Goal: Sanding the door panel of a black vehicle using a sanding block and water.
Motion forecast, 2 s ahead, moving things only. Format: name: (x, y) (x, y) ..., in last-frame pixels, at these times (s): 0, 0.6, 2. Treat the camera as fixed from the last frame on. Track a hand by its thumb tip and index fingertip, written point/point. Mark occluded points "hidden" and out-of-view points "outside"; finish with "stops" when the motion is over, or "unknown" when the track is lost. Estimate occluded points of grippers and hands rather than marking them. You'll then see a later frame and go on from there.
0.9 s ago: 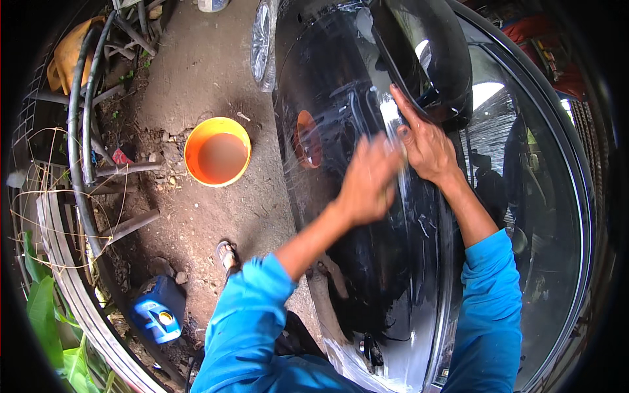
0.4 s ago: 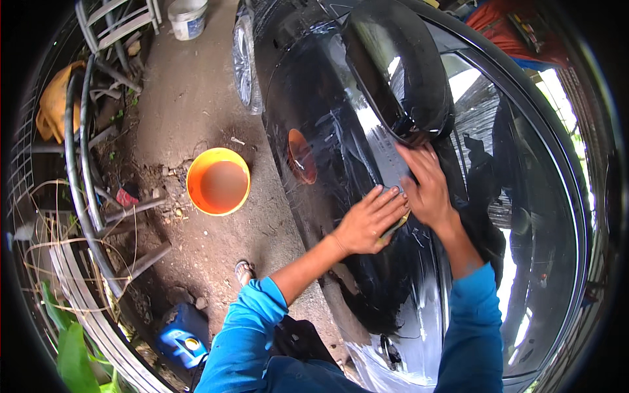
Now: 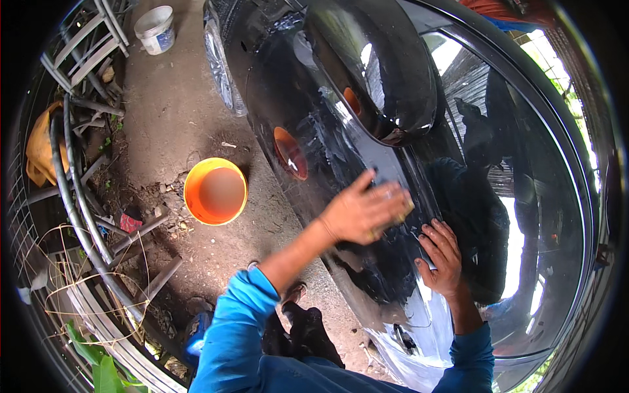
sanding block wrapped in dark sandpaper: (400, 208) (358, 144) (348, 268)
left hand: (375, 214)/(402, 188) (361, 155)/(371, 122) (340, 261)/(346, 248)
right hand: (417, 258)/(420, 240) (449, 274)/(448, 229) (361, 267)/(338, 247)

